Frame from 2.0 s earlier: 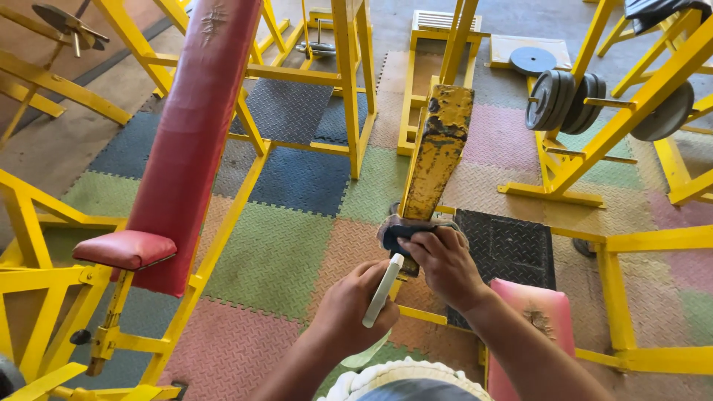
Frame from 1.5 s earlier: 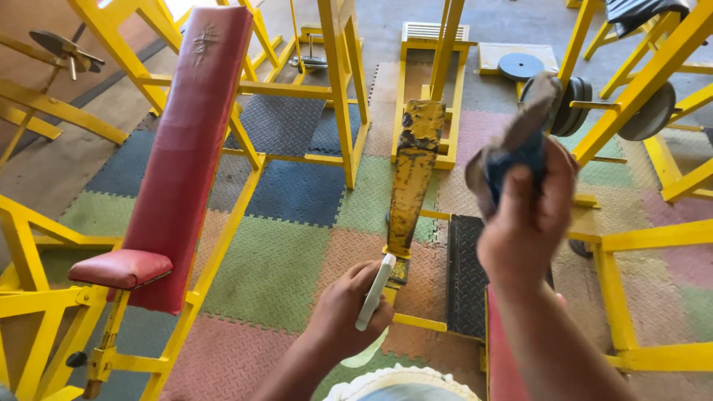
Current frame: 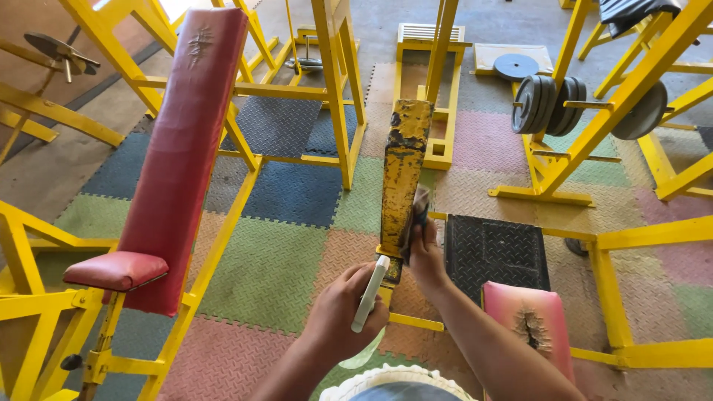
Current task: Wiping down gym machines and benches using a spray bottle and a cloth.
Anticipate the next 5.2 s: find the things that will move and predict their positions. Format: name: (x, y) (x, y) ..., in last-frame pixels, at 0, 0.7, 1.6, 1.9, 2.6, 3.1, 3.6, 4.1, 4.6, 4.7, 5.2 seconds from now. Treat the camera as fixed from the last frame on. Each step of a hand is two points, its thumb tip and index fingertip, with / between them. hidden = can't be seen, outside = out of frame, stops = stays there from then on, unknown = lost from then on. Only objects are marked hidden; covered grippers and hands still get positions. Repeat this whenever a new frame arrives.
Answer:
pale green spray bottle with white nozzle: (362, 317) (358, 316) (350, 312) (349, 310) (352, 312) (360, 315) (355, 317) (346, 305) (309, 273) (301, 269) (290, 277)
blue and grey cleaning cloth: (418, 219) (420, 191) (396, 125) (413, 187) (384, 251) (375, 251) (386, 245) (387, 259) (366, 262) (368, 263) (381, 280)
left hand: (377, 304)/(379, 265) (375, 302)/(378, 264) (368, 300)/(374, 261) (367, 296)/(374, 259) (370, 306)/(385, 268) (379, 311)/(393, 272) (373, 310)/(384, 265) (364, 296)/(375, 260) (327, 271)/(346, 244) (319, 269)/(342, 244) (302, 285)/(339, 259)
right hand: (417, 227)/(413, 217) (416, 203)/(416, 190) (399, 154)/(401, 125) (392, 214)/(380, 198) (396, 262)/(393, 235) (389, 276)/(384, 251) (400, 258)/(397, 237) (410, 275)/(391, 251) (380, 281)/(378, 256) (380, 280)/(380, 261) (369, 295)/(386, 283)

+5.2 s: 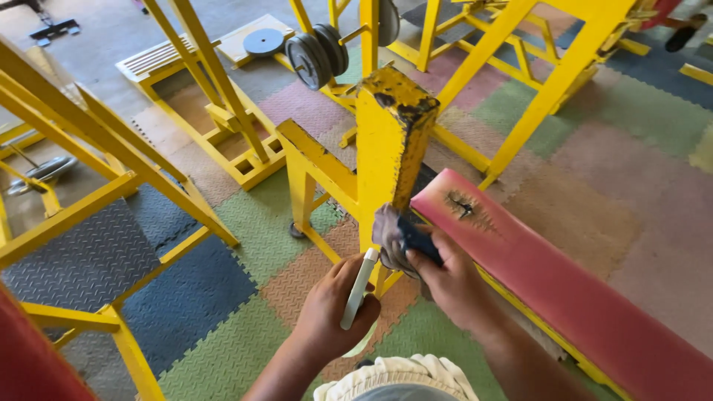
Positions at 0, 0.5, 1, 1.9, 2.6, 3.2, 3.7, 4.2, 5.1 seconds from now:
pale green spray bottle with white nozzle: (353, 310) (364, 320) (377, 323) (313, 271) (309, 246) (301, 244) (285, 233) (289, 240) (282, 245)
blue and grey cleaning cloth: (401, 242) (420, 263) (444, 275) (408, 258) (422, 269) (436, 227) (399, 150) (388, 211) (387, 189)
left hand: (370, 303)/(371, 255) (382, 317)/(389, 270) (399, 321)/(408, 272) (329, 276)/(354, 239) (322, 245)/(346, 220) (317, 252)/(339, 184) (300, 240)/(320, 172) (305, 246)/(325, 184) (297, 248)/(320, 193)
right hand: (408, 259)/(405, 241) (416, 274)/(426, 244) (450, 280)/(446, 254) (435, 264)/(423, 239) (433, 284)/(453, 256) (404, 242)/(442, 231) (369, 176)/(387, 143) (381, 231)/(370, 203) (377, 210)/(373, 181)

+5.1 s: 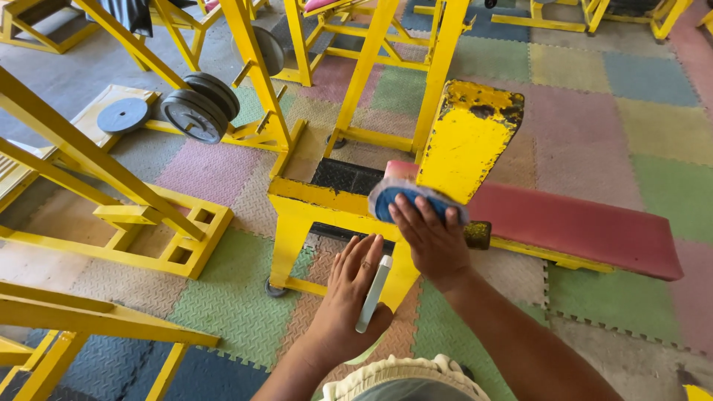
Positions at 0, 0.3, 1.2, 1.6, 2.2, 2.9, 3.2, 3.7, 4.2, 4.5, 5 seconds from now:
pale green spray bottle with white nozzle: (368, 314) (370, 315) (374, 317) (382, 316) (387, 319) (359, 311) (353, 294) (336, 290) (319, 288) (319, 286) (325, 282)
blue and grey cleaning cloth: (412, 205) (410, 224) (439, 188) (417, 225) (408, 234) (398, 185) (391, 225) (381, 201) (389, 198) (385, 194) (401, 200)
left hand: (381, 308)/(378, 241) (383, 310)/(381, 243) (390, 317)/(380, 245) (398, 315)/(383, 243) (400, 315)/(376, 244) (372, 304)/(353, 236) (368, 291)/(353, 226) (352, 290)/(341, 223) (335, 288)/(331, 224) (334, 287)/(330, 222) (343, 286)/(337, 219)
right hand: (411, 229)/(395, 204) (412, 246)/(395, 224) (437, 209)/(420, 192) (419, 252)/(403, 233) (414, 265)/(395, 255) (392, 213)/(372, 196) (393, 253)/(373, 238) (381, 222)/(376, 198) (380, 191)/(390, 193) (375, 196)/(384, 181) (393, 222)/(390, 197)

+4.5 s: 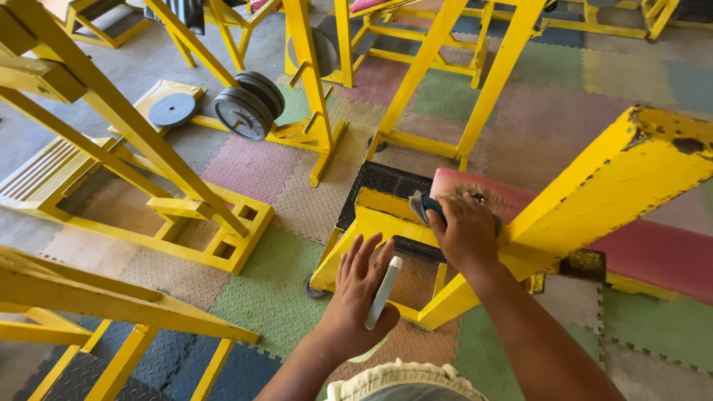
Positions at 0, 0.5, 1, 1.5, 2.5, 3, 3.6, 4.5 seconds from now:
pale green spray bottle with white nozzle: (375, 311) (382, 307) (380, 307) (386, 308) (399, 309) (383, 298) (357, 276) (354, 265)
blue and grey cleaning cloth: (440, 212) (457, 218) (410, 206) (413, 215) (442, 236) (455, 242) (419, 231) (530, 256)
left hand: (390, 312)/(390, 243) (400, 312)/(398, 241) (395, 312)/(395, 243) (401, 312)/(403, 242) (413, 309)/(413, 241) (398, 298)/(395, 232) (373, 278)/(378, 217) (368, 267)/(385, 210)
right hand: (429, 213)/(439, 197) (446, 241)/(445, 215) (404, 201)/(413, 196) (408, 240)/(401, 212) (437, 260)/(429, 233) (440, 262)/(447, 234) (405, 258)/(395, 239) (524, 288)/(524, 266)

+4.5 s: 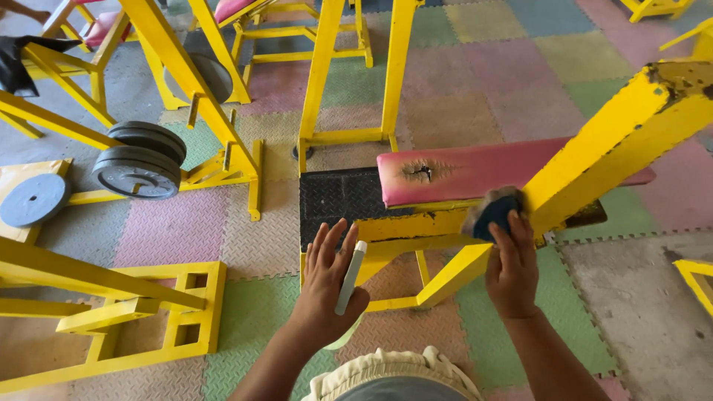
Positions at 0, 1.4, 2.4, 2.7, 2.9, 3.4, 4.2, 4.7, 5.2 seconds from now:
pale green spray bottle with white nozzle: (344, 297) (363, 300) (431, 305) (429, 307) (430, 307) (426, 308) (393, 316) (375, 322) (369, 327)
blue and grey cleaning cloth: (494, 215) (463, 215) (558, 212) (502, 251) (513, 237) (666, 106) (446, 232) (391, 236) (371, 240)
left hand: (358, 292)/(353, 228) (378, 296)/(373, 228) (447, 305)/(457, 237) (444, 305)/(453, 238) (445, 305)/(454, 239) (440, 305)/(447, 239) (409, 309)/(394, 246) (389, 315)/(367, 251) (383, 317)/(359, 256)
right hand: (500, 245)/(493, 226) (457, 237)/(460, 214) (524, 229)/(556, 214) (491, 264)/(499, 253) (507, 255)/(514, 243) (645, 124)/(692, 98) (446, 249)/(443, 222) (380, 260)/(370, 233) (374, 267)/(358, 259)

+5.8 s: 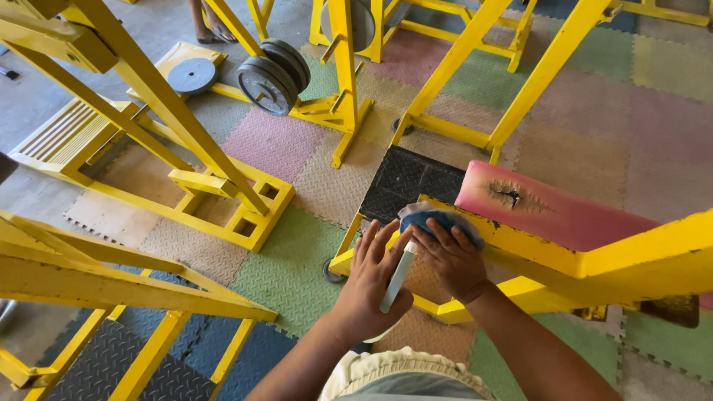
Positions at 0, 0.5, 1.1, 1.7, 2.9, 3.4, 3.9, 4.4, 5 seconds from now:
pale green spray bottle with white nozzle: (390, 296) (402, 309) (407, 294) (432, 317) (384, 339) (439, 382) outside outside outside
blue and grey cleaning cloth: (438, 225) (429, 266) (432, 254) (425, 264) (373, 296) (431, 326) (459, 379) (467, 366) (512, 303)
left hand: (405, 297)/(410, 230) (415, 314)/(438, 254) (427, 287)/(426, 235) (467, 328)/(437, 256) (392, 364)/(383, 289) (427, 339)/(432, 317) (458, 350)/(477, 343) (463, 331)/(472, 341) (488, 277)/(503, 270)
right hand: (427, 253)/(415, 237) (437, 268)/(435, 250) (430, 325)/(430, 290) (405, 342)/(421, 298) (379, 355)/(380, 315) (428, 393)/(444, 355) outside outside outside/(552, 393)

